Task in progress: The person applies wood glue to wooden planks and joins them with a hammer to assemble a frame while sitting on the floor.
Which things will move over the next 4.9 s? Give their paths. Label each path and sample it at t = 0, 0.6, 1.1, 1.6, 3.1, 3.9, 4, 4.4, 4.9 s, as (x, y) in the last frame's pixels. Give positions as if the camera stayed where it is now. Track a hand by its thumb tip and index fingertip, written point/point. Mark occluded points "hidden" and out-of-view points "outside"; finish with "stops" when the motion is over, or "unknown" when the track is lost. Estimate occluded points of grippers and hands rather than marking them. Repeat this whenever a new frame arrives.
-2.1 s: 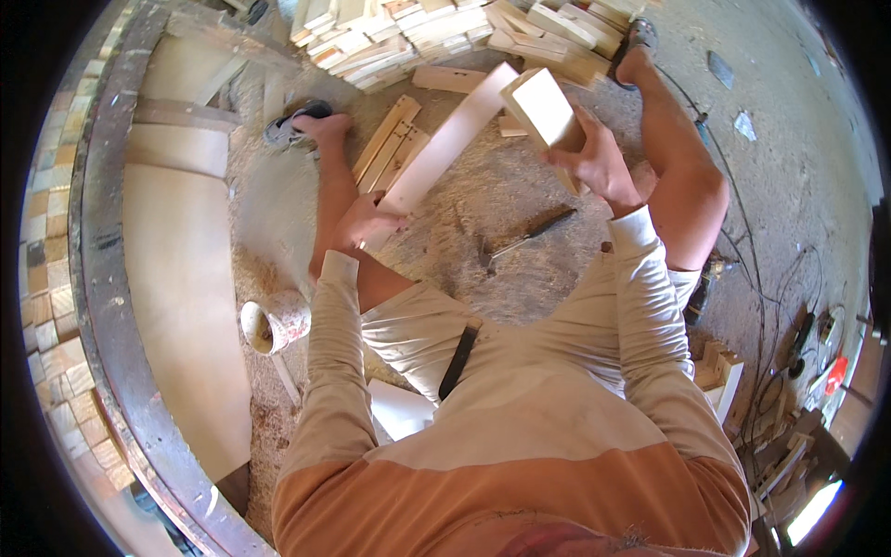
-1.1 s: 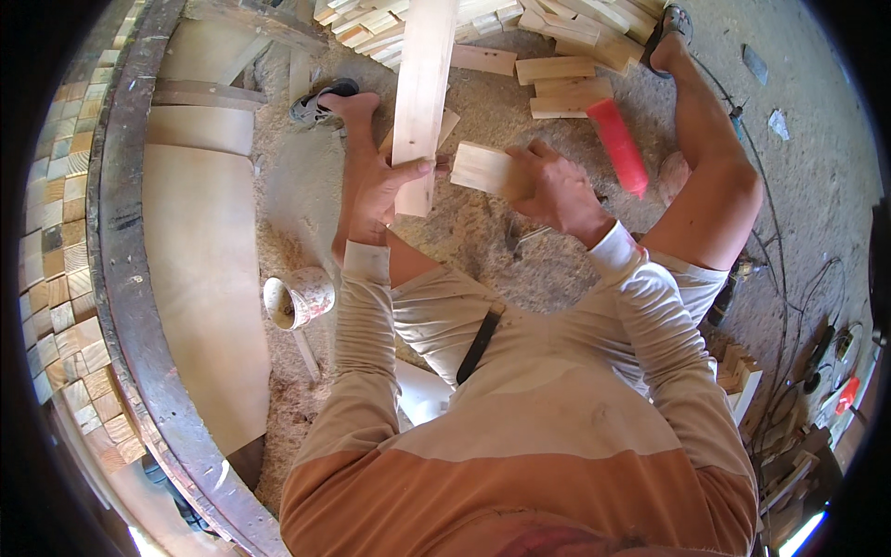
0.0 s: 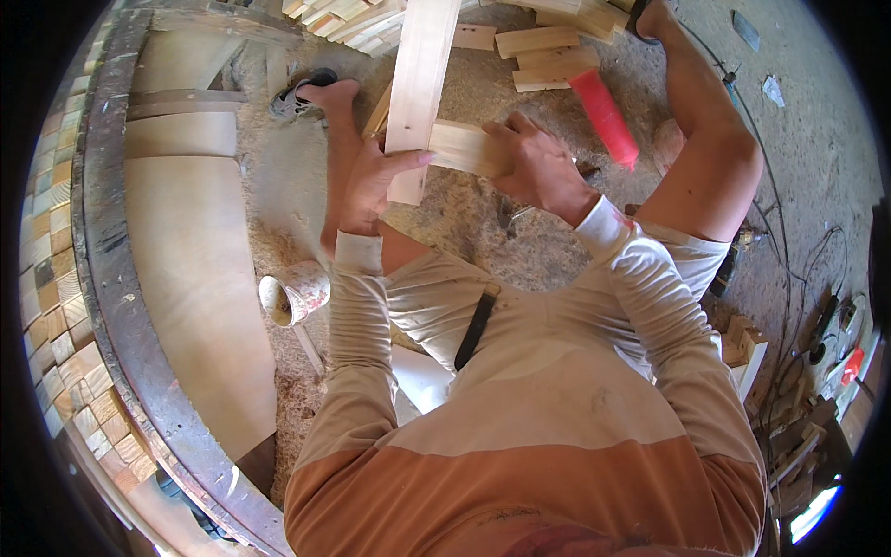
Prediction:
long wooden plank with end block: (422, 70) (461, 78) (522, 59) (556, 55) (529, 76) (537, 74) (517, 82) (537, 79) (524, 80)
short wooden block: (471, 149) (480, 166) (499, 150) (492, 128) (497, 133) (499, 131) (494, 136) (499, 136) (500, 129)
claw hammer with black grip: (529, 210) (529, 210) (529, 210) (529, 210) (523, 207) (502, 126) (470, 50) (525, 139) hidden
left hand: (438, 154)/(406, 99) (453, 165)/(448, 142) (464, 148)/(445, 122) (468, 123)/(448, 102) (487, 118)/(478, 101) (485, 111)/(483, 104) (476, 114)/(474, 106) (489, 112)/(486, 103) (481, 122)/(469, 108)
right hand: (503, 176)/(489, 127) (463, 155)/(475, 131) (475, 138)/(470, 115) (485, 118)/(481, 93) (563, 208)/(565, 196) (572, 144)/(578, 129) (547, 85)/(549, 67) (580, 160)/(587, 148) (771, 90)/(698, 73)

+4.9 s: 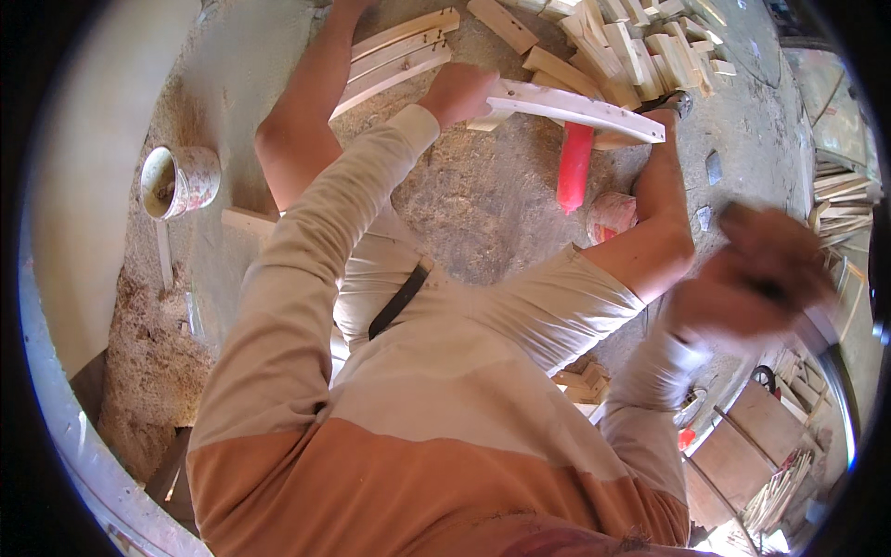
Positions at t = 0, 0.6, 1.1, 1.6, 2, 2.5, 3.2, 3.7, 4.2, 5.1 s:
long wooden plank with end block: (576, 109) (578, 108) (574, 109) (589, 110) (603, 112) (605, 114) (581, 101) (581, 101) (581, 101) (564, 106)
claw hammer with black grip: (819, 341) (811, 250) (604, 169) (615, 148) (563, 149) (553, 166) (590, 110) (581, 127) (580, 125) (595, 125)
left hand: (485, 106)/(483, 89) (484, 107)/(480, 89) (483, 112)/(485, 87) (489, 110)/(496, 90) (488, 108)/(494, 85) (489, 107)/(495, 86) (409, 123)/(399, 117) (427, 151)/(419, 145) (490, 119)/(498, 103) (475, 90)/(473, 84)
right hand: (794, 266)/(768, 236) (740, 180)/(709, 179) (575, 194)/(585, 209) (595, 176)/(600, 176) (575, 168)/(577, 155) (573, 170)/(573, 158) (580, 134)/(578, 146) (573, 154)/(575, 168) (568, 153)/(572, 164) (574, 156)/(576, 170)

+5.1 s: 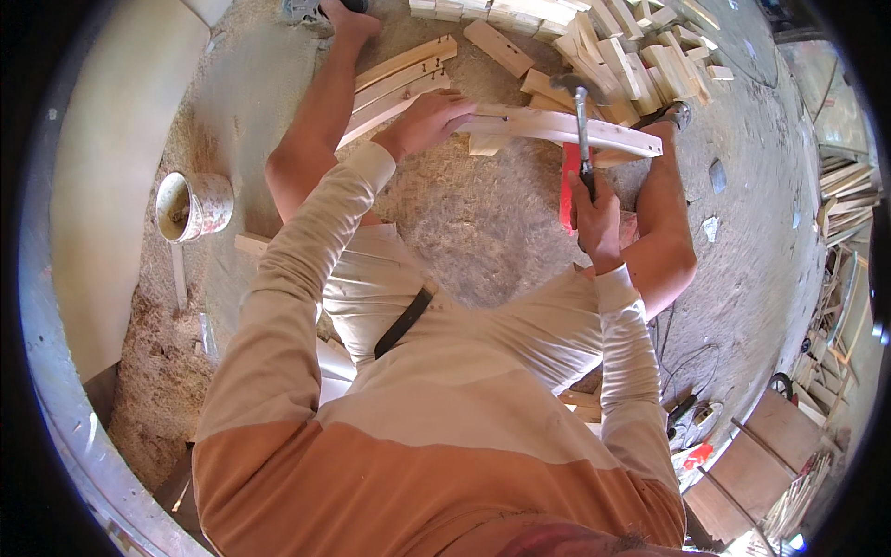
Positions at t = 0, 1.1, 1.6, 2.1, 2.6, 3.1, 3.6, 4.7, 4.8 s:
long wooden plank with end block: (554, 127) (552, 128) (554, 124) (554, 127) (560, 130) (590, 130) (594, 110) (499, 134) (499, 133)
short wooden block: (487, 143) (481, 145) (485, 141) (479, 144) (484, 146) (482, 144) hidden (411, 157) (411, 156)
claw hammer with black grip: (583, 143) (549, 183) (844, 324) (600, 158) (560, 157) (571, 154) (644, 168) (634, 163) (633, 161)
left hand: (470, 117)/(469, 111) (473, 115)/(481, 105) (466, 113)/(471, 107) (461, 122)/(465, 111) (451, 136)/(464, 123) (520, 114)/(517, 102) (515, 126)/(502, 94) (452, 143)/(445, 119) (454, 141)/(448, 118)
right hand: (570, 176)/(573, 189) (556, 197)/(563, 205) (845, 301)/(821, 237) (576, 204)/(588, 210) (549, 201)/(559, 202) (557, 195)/(569, 203) (607, 186)/(605, 188) (599, 187)/(600, 190) (599, 187)/(600, 191)

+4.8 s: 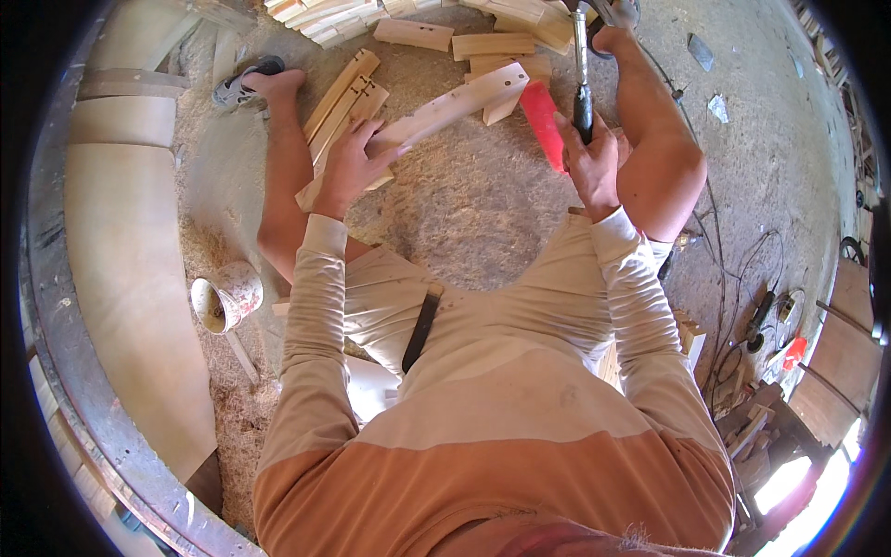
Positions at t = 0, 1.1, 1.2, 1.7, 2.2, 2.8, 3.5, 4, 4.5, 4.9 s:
long wooden plank with end block: (422, 123) (409, 134) (411, 133) (401, 133) (400, 132) (404, 138) (408, 136) (397, 131) stops
claw hammer with black grip: (582, 77) (583, 115) (580, 109) (547, 119) (581, 109) (642, 95) (611, 124) (645, 89) (623, 75) (605, 65)
left hand: (400, 147)/(386, 128) (475, 101)/(484, 90) (472, 99)/(480, 88) (480, 91)/(484, 82) (475, 86)/(473, 79) (483, 96)/(481, 88) (488, 100)/(483, 94) (500, 78)/(491, 71) (497, 76)/(488, 71) (507, 86)/(500, 74)
right hand: (558, 121)/(566, 124) (567, 166)/(576, 167) (568, 161)/(577, 164) (551, 155)/(567, 155) (732, 80)/(756, 67) (609, 148)/(614, 158) (587, 175)/(591, 184) (623, 135)/(626, 132) (739, 81)/(752, 72) (586, 134)/(594, 127)

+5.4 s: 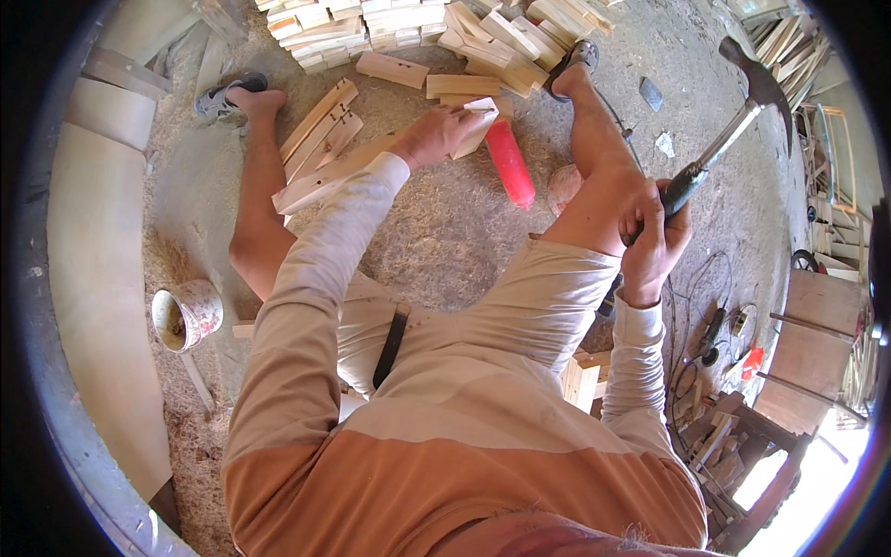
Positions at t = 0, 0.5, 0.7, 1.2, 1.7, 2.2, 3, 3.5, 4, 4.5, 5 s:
long wooden plank with end block: (373, 156) (388, 146) (388, 146) (398, 82) (347, 164) (421, 176) (410, 167) (424, 159) stops
short wooden block: hidden hidden hidden (377, 158) (456, 145) (499, 135) (478, 133) (500, 125) stops
claw hammer with black grip: (713, 150) (529, 218) (452, 241) (427, 256) (456, 257) stops
red glue bottle: (510, 163) (510, 163) (510, 163) (510, 163) (510, 163) (510, 163) (545, 148) (535, 147) (540, 130) (674, 61) (696, 85)
left hand: (471, 125)/(479, 112) (437, 79)/(427, 70) (437, 105)/(407, 88) (394, 108)/(372, 89) (345, 169)/(345, 156) (368, 195)/(358, 198) (367, 173)/(318, 161) (420, 198)/(389, 154) (510, 157)/(505, 112) (548, 166)/(557, 129) (406, 161)/(382, 118)
right hand: (652, 185)/(650, 190) (522, 250)/(526, 255) (470, 260)/(476, 258) (447, 264)/(452, 251) (462, 117)/(469, 112) (482, 136)/(505, 109) (535, 144)/(546, 134) (529, 138)/(527, 148) (526, 137)/(532, 145) (642, 73)/(658, 67) (683, 84)/(692, 59)

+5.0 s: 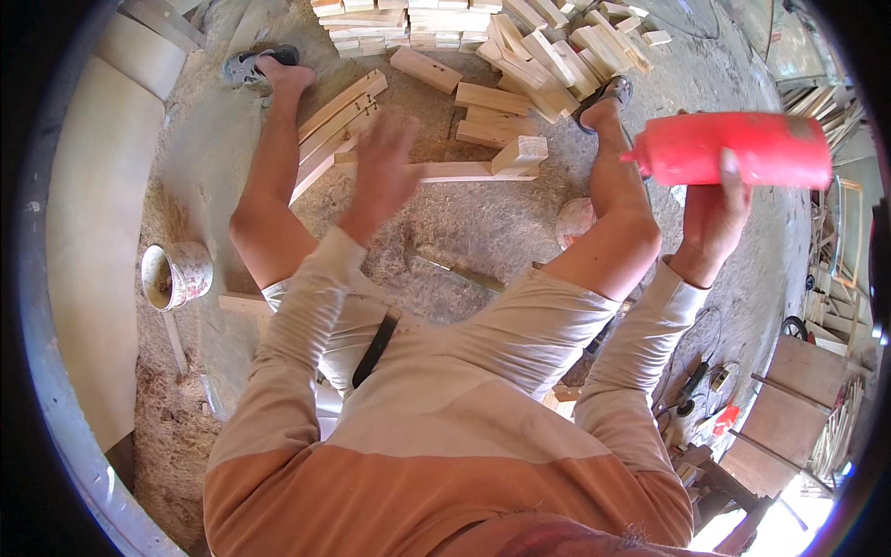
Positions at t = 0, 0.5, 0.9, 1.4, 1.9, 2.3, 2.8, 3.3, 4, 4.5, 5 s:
long wooden plank with end block: (445, 171) (429, 173) (432, 173) (433, 173) (433, 173) (433, 175) (440, 176) (425, 174) (436, 173) stops
short wooden block: (519, 156) (500, 157) (498, 158) (498, 157) (500, 158) (500, 160) (497, 166) (516, 158) stops
red glue bottle: (731, 150) (593, 100) (539, 103) (536, 104) (554, 115) (548, 115) (334, 136) (150, 243) (163, 228) (569, 164) (523, 210)
left hand: (424, 167)/(409, 118) (357, 148)/(361, 157) (364, 152)/(366, 159) (365, 154)/(366, 160) (364, 152)/(366, 158) (369, 152)/(368, 158) (382, 171)/(369, 155) (385, 172)/(372, 149) (383, 172)/(371, 152) (340, 170)/(332, 154) (328, 160)/(324, 147)
right hand: (718, 147)/(730, 123) (611, 103)/(630, 86) (571, 107)/(591, 89) (568, 107)/(585, 92) (578, 114)/(601, 94) (580, 112)/(602, 95) (460, 91)/(486, 60) (336, 120)/(353, 84) (370, 121)/(387, 89) (588, 147)/(622, 151) (531, 196)/(542, 199)

